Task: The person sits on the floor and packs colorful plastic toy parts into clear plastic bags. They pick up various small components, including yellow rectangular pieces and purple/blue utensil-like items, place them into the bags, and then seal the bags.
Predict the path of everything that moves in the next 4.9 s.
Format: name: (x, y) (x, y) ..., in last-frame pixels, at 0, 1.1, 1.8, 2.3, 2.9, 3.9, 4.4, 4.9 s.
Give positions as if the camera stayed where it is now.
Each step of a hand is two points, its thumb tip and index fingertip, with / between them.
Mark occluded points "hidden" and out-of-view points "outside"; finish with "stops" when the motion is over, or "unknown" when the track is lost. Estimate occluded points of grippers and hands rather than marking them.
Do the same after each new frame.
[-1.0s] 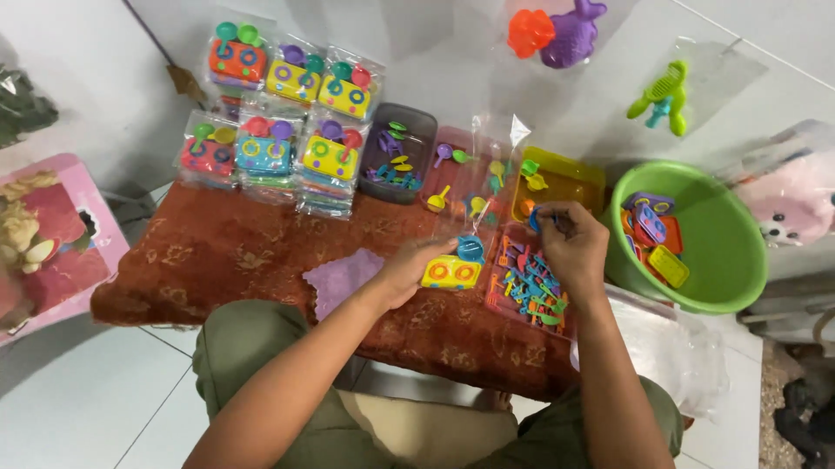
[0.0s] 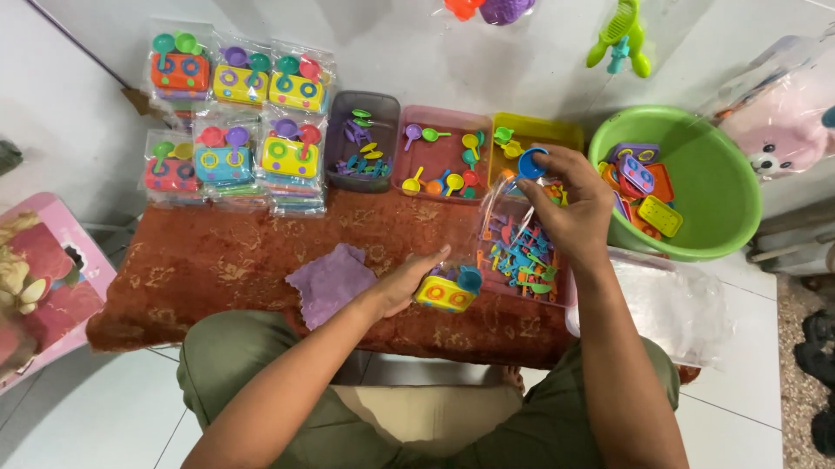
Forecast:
clear plastic bag with yellow toy stove and teal pan: (463, 264) (464, 267) (465, 270) (453, 255) (448, 250) (446, 251) (442, 241) (424, 225)
small blue toy pan: (531, 164) (512, 187) (480, 251) (459, 240) (450, 235) (440, 251) (434, 244) (415, 235)
left hand: (455, 251)/(463, 275) (458, 262)/(469, 277) (459, 285)/(471, 265) (457, 267)/(462, 252) (457, 256)/(455, 255) (449, 270)/(457, 245) (431, 248)/(443, 240) (422, 221)/(431, 232)
right hand: (517, 184)/(534, 157) (507, 198)/(513, 187) (492, 205)/(501, 196) (475, 240)/(478, 189) (466, 236)/(457, 224) (452, 227)/(455, 224) (461, 253)/(454, 192) (442, 245)/(470, 172)

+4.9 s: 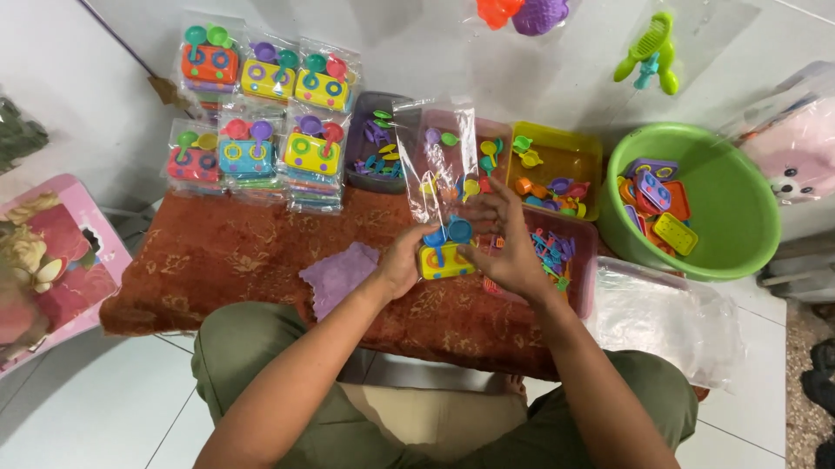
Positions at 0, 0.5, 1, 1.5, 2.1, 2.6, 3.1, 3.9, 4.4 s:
clear plastic bag with yellow toy stove and teal pan: (444, 228) (445, 229) (447, 229) (449, 239) (447, 241) (456, 231) (457, 224) (458, 245) (452, 224)
small blue toy pan: (434, 237) (436, 237) (439, 240) (439, 250) (438, 241) (443, 235) (445, 231) (442, 230) (438, 207)
left hand: (442, 224)/(449, 235) (444, 219)/(456, 230) (452, 221)/(460, 230) (459, 234)/(459, 233) (448, 212)/(453, 212) (434, 212)/(429, 201) (443, 224)/(436, 199) (459, 246)/(449, 212) (438, 230)/(423, 199)
right hand: (460, 249)/(493, 178) (467, 248)/(456, 220) (473, 239)/(466, 200) (469, 226)/(471, 223) (484, 213)/(483, 210) (491, 212)/(500, 208) (482, 223)/(493, 204) (488, 218)/(502, 186) (472, 233)/(494, 193)

